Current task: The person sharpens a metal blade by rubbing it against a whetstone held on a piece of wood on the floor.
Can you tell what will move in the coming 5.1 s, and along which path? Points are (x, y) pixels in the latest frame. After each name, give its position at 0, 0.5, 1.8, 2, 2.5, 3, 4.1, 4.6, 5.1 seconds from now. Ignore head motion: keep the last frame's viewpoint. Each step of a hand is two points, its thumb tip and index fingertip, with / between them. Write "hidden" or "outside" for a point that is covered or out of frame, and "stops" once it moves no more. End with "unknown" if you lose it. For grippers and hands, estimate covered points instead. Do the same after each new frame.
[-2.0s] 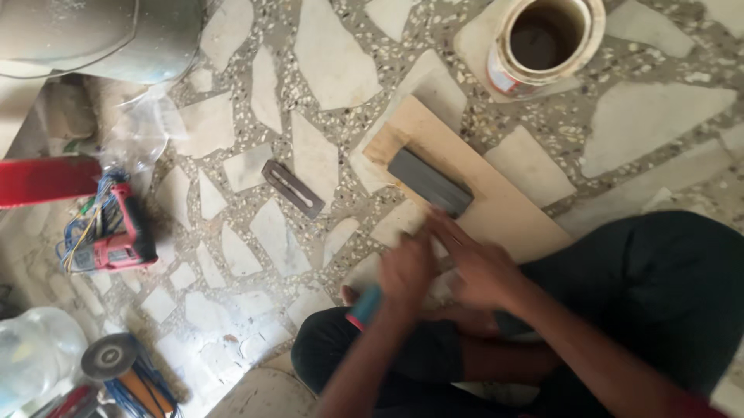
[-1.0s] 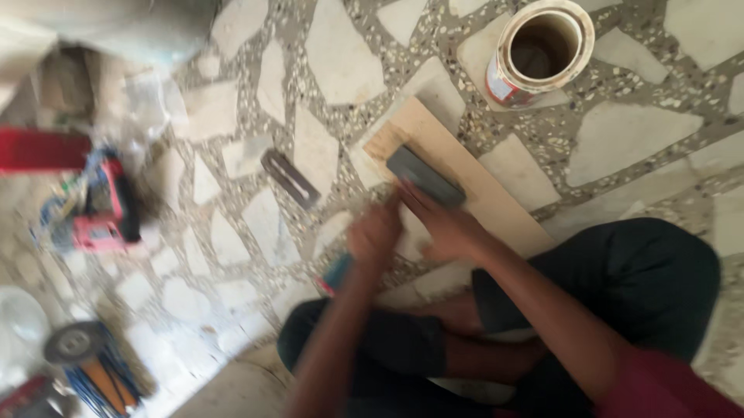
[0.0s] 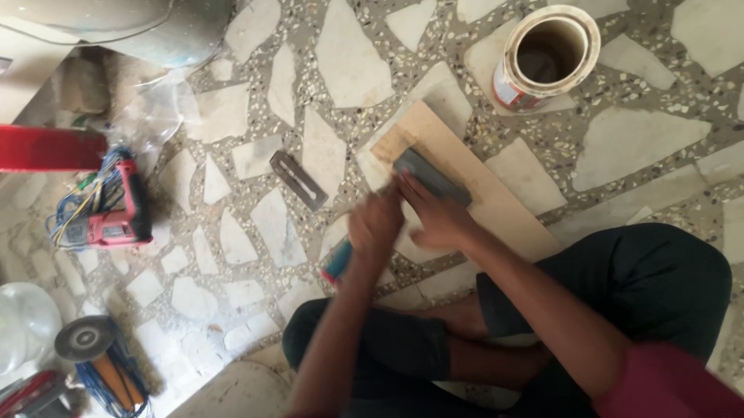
chisel with teal and red handle: (366, 224) (360, 220) (376, 230) (372, 224) (386, 246) (399, 260) (360, 250) (351, 227) (345, 217)
left hand: (393, 197)/(393, 181) (387, 200)/(388, 179) (408, 206)/(407, 196) (401, 191)/(401, 185) (414, 221)/(416, 198) (424, 237)/(423, 206) (384, 213)/(381, 199) (381, 209)/(380, 190) (373, 200)/(373, 177)
right hand: (419, 235)/(406, 177) (414, 233)/(400, 175) (435, 243)/(415, 179) (417, 236)/(408, 173) (449, 264)/(425, 195) (451, 271)/(429, 207) (421, 257)/(394, 197) (405, 242)/(386, 182) (404, 237)/(385, 174)

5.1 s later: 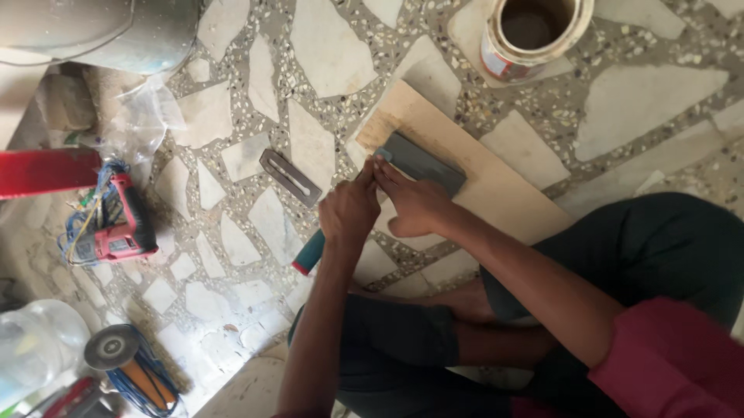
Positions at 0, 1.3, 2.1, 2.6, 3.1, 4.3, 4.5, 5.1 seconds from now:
chisel with teal and red handle: (342, 211) (364, 237) (404, 267) (405, 260) (403, 257) (362, 231) (403, 260) (373, 232)
left hand: (369, 191)/(368, 167) (394, 210)/(392, 188) (423, 239)/(422, 208) (431, 242)/(428, 209) (426, 238)/(424, 208) (384, 196)/(380, 176) (430, 241)/(426, 208) (400, 203)/(397, 179)
right hand: (404, 228)/(378, 164) (433, 250)/(405, 186) (463, 286)/(427, 211) (466, 273)/(425, 202) (465, 271)/(434, 201) (415, 232)/(389, 174) (468, 274)/(434, 207) (432, 245)/(401, 178)

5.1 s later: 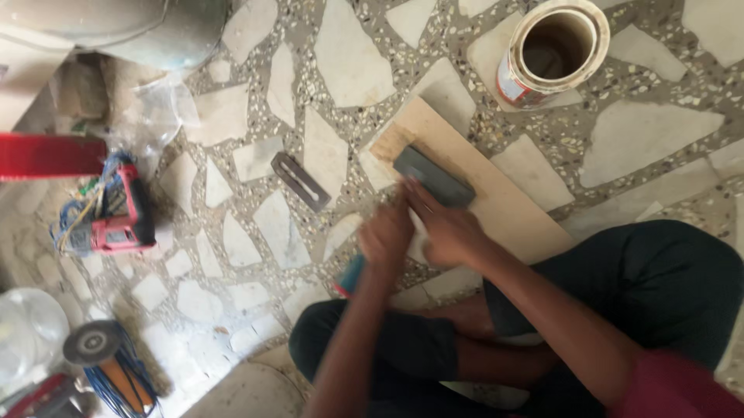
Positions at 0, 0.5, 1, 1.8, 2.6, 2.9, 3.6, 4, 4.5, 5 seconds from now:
chisel with teal and red handle: (377, 233) (376, 232) (362, 222) (410, 265) (371, 231) (364, 224) (402, 259) (345, 216) (412, 232) (408, 225)
left hand: (404, 207)/(403, 184) (404, 202)/(404, 184) (392, 187)/(386, 179) (432, 243)/(431, 209) (403, 209)/(401, 183) (395, 198)/(392, 174) (428, 240)/(425, 203) (371, 176)/(359, 149) (399, 184)/(448, 195) (403, 191)/(446, 214)
right hand: (435, 249)/(409, 183) (432, 244)/(412, 180) (419, 233)/(395, 173) (470, 277)/(439, 207) (435, 246)/(409, 181) (423, 234)/(400, 174) (471, 264)/(427, 201) (413, 209)/(385, 159) (468, 152)/(463, 139) (454, 167)/(444, 175)

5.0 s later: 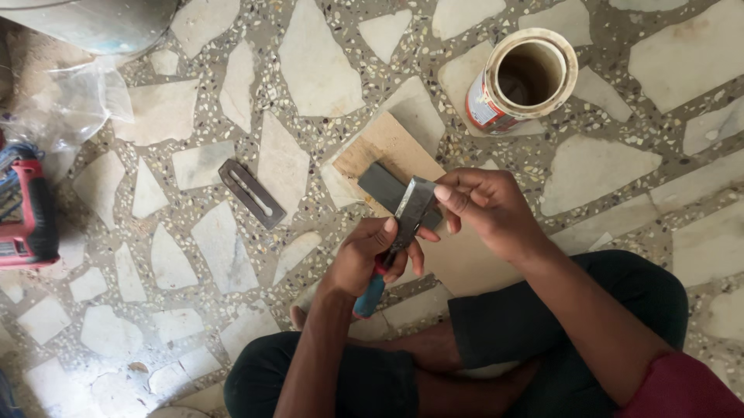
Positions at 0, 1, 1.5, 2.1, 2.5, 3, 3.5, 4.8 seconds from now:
chisel with teal and red handle: (393, 247) (402, 254) (380, 228) (381, 231) (385, 232) (389, 235) (367, 226) (422, 75)
dark grey whetstone: (399, 196) (399, 196) (399, 196) (399, 196) (399, 196) (399, 196) (399, 196) (418, 215)
left hand: (392, 212)/(430, 239) (402, 223)/(439, 252) (411, 220)/(390, 185) (411, 224)/(393, 188) (416, 229)/(398, 190) (418, 229)/(400, 193) (395, 212)/(369, 182) (468, 92)/(484, 62)
right hand: (442, 193)/(430, 201) (423, 230)/(432, 219) (425, 205)/(427, 193) (446, 172)/(440, 197) (452, 167)/(441, 197) (457, 168)/(426, 190) (424, 210)/(432, 190) (428, 214)/(452, 201)

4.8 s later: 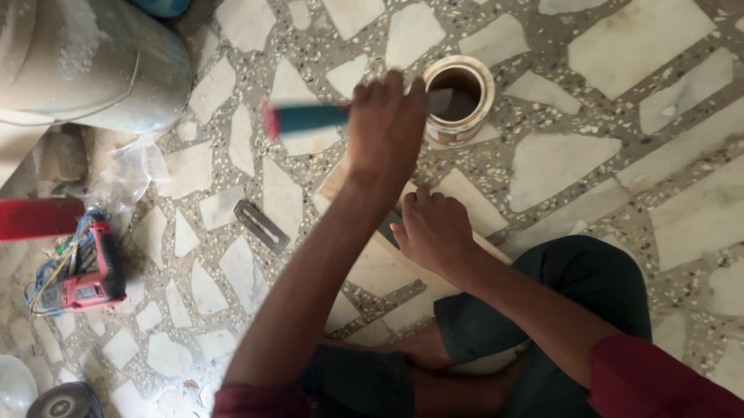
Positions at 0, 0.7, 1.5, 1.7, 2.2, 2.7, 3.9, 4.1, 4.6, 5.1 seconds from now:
chisel with teal and red handle: (358, 113) (415, 83) (412, 75) (412, 72) (369, 111) (328, 270) (338, 278) (339, 280) (341, 279) (352, 296)
dark grey whetstone: (396, 230) (398, 236) (397, 228) (397, 230) (393, 229) (380, 215) (389, 218) stops
left hand: (402, 119)/(410, 93) (449, 96)/(444, 99) (446, 91)/(439, 95) (445, 95)/(437, 100) (390, 117)/(402, 96) (355, 253)/(352, 227) (366, 264)/(368, 238) (368, 265)/(372, 239) (359, 276)/(355, 272) (374, 297)/(368, 296)
right hand: (397, 228)/(418, 214) (398, 224)/(405, 208) (395, 226)/(409, 206) (396, 227)/(413, 208) (400, 223)/(416, 207) (406, 230)/(418, 220) (410, 253)/(418, 230) (395, 237)/(406, 227) (332, 253)/(341, 256) (352, 271)/(362, 273)

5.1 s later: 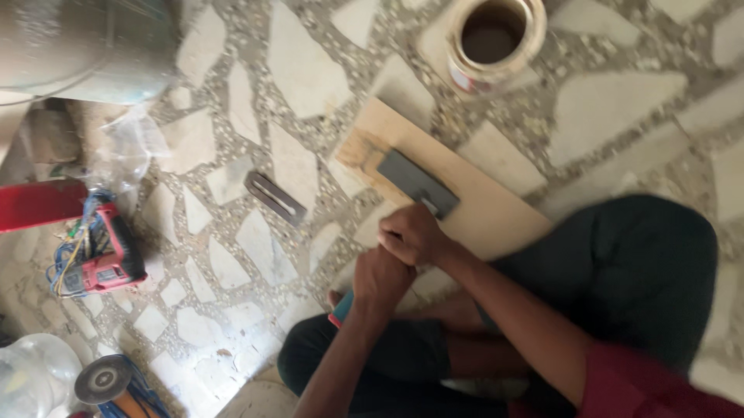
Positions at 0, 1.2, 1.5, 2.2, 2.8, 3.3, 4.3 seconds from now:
chisel with teal and red handle: (381, 262) (359, 228) (351, 236) (379, 264) (374, 259) (346, 223) (368, 229)
dark grey whetstone: (418, 183) (418, 183) (418, 183) (418, 183) (418, 183) (427, 165) (416, 193)
light wooden board: (437, 186) (437, 186) (437, 186) (437, 186) (437, 186) (440, 157) (427, 187)
left hand: (404, 261)/(398, 259) (381, 228)/(375, 235) (371, 233)/(369, 241) (402, 272)/(396, 269) (395, 251)/(390, 243) (369, 200)/(358, 162) (395, 204)/(394, 179)
right hand: (381, 239)/(391, 239) (352, 197)/(372, 202) (347, 208)/(369, 211) (363, 231)/(378, 229) (361, 223)/(372, 222) (444, 173)/(468, 132) (401, 199)/(400, 180)

